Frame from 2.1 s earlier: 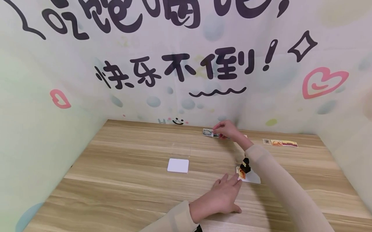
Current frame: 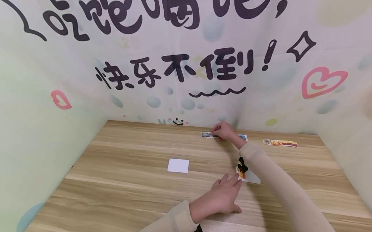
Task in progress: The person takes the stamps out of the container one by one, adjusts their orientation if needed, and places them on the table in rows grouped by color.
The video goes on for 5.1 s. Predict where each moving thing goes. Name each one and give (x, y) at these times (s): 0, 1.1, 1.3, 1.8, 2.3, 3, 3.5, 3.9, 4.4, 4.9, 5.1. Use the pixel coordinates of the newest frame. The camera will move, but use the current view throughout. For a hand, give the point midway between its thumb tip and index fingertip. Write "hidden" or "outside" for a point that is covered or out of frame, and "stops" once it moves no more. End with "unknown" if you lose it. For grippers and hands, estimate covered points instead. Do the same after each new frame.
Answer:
right hand: (211, 133) (212, 132) (213, 132) (215, 132) (216, 133) (217, 134) (219, 136) (220, 137) (221, 139) stops

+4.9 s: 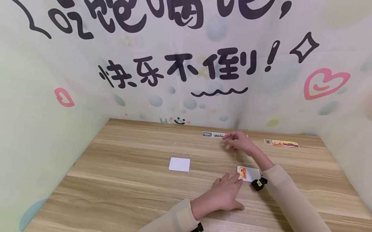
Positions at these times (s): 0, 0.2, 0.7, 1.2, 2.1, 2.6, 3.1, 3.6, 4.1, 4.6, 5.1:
right hand: (223, 141) (224, 141) (225, 142) (227, 144) (229, 148) (231, 150) (233, 153) (236, 156) (241, 161) (242, 165) (242, 167)

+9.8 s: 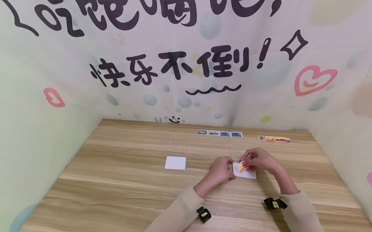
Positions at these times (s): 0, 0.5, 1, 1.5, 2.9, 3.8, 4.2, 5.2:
orange postage stamp: (242, 167) (242, 166) (244, 163) (248, 159) (253, 151) (255, 150) (256, 149) (257, 148)
right hand: (242, 163) (244, 162) (247, 160) (251, 156) (256, 149) (258, 149) (259, 148) (260, 146)

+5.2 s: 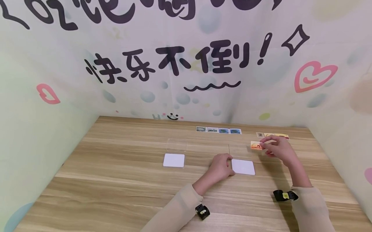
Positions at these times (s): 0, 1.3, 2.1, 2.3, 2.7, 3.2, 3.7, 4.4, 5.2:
orange postage stamp: (256, 146) (255, 145) (255, 142) (255, 142) (255, 140) (255, 139) (256, 138) (255, 137) (255, 135)
right hand: (259, 144) (258, 143) (259, 140) (260, 140) (259, 139) (259, 138) (259, 136) stops

